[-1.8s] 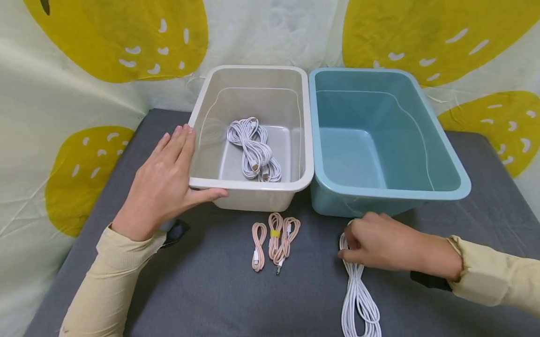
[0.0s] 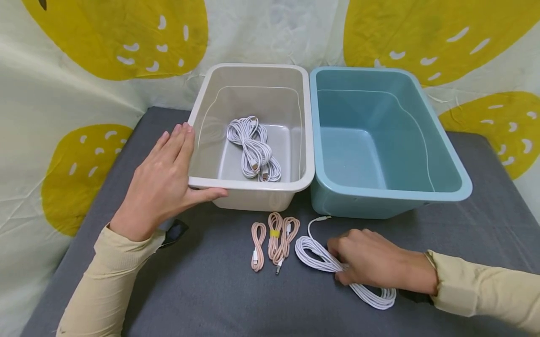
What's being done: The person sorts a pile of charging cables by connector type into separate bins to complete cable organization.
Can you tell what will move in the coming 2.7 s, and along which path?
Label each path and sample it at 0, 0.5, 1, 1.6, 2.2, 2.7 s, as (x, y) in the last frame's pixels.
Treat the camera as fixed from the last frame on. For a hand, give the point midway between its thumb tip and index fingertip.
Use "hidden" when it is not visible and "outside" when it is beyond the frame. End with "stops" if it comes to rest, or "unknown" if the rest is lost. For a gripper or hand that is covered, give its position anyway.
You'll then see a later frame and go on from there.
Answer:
large white coiled cable: (344, 271) (331, 264) (329, 257) (330, 247) (315, 233) (298, 192)
right hand: (346, 273) (330, 265) (325, 258) (325, 248) (318, 241) (302, 199)

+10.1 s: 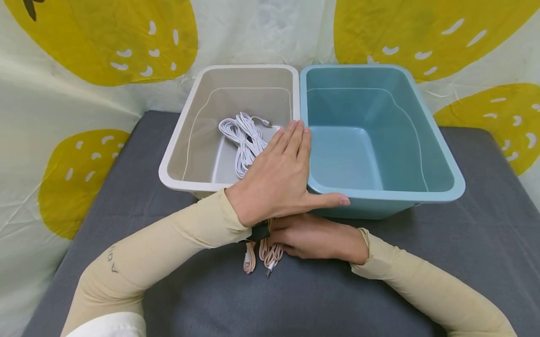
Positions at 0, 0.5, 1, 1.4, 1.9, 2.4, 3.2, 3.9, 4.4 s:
pink cable with white USB plug: (276, 250) (278, 250) (282, 254) (285, 256) (289, 261) (297, 268) (314, 270) (324, 236) (339, 189)
right hand: (279, 247) (284, 248) (291, 252) (293, 258) (296, 265) (303, 274) (323, 274) (339, 243) (353, 191)

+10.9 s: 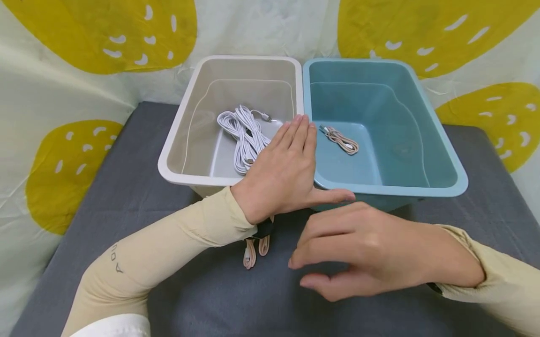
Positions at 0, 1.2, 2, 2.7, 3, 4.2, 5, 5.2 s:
pink cable with yellow tie: (264, 244) (264, 244) (267, 242) (273, 245) (273, 248) (278, 258) (306, 264) (312, 267)
right hand: (318, 276) (269, 255) (271, 246) (273, 235) (277, 241) (291, 259) (310, 271) (314, 274)

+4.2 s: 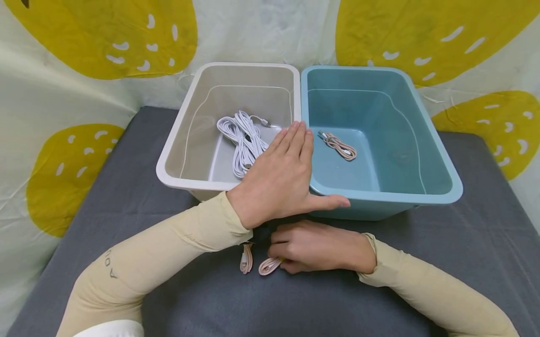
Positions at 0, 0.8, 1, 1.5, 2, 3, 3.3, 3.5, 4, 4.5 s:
pink cable with yellow tie: (273, 263) (301, 268) (307, 271) (318, 277) (328, 265) (359, 177) (361, 151) (361, 137) (357, 119) (352, 117)
right hand: (287, 264) (305, 276) (308, 279) (319, 289) (330, 277) (363, 190) (362, 162) (361, 145) (359, 125) (355, 122)

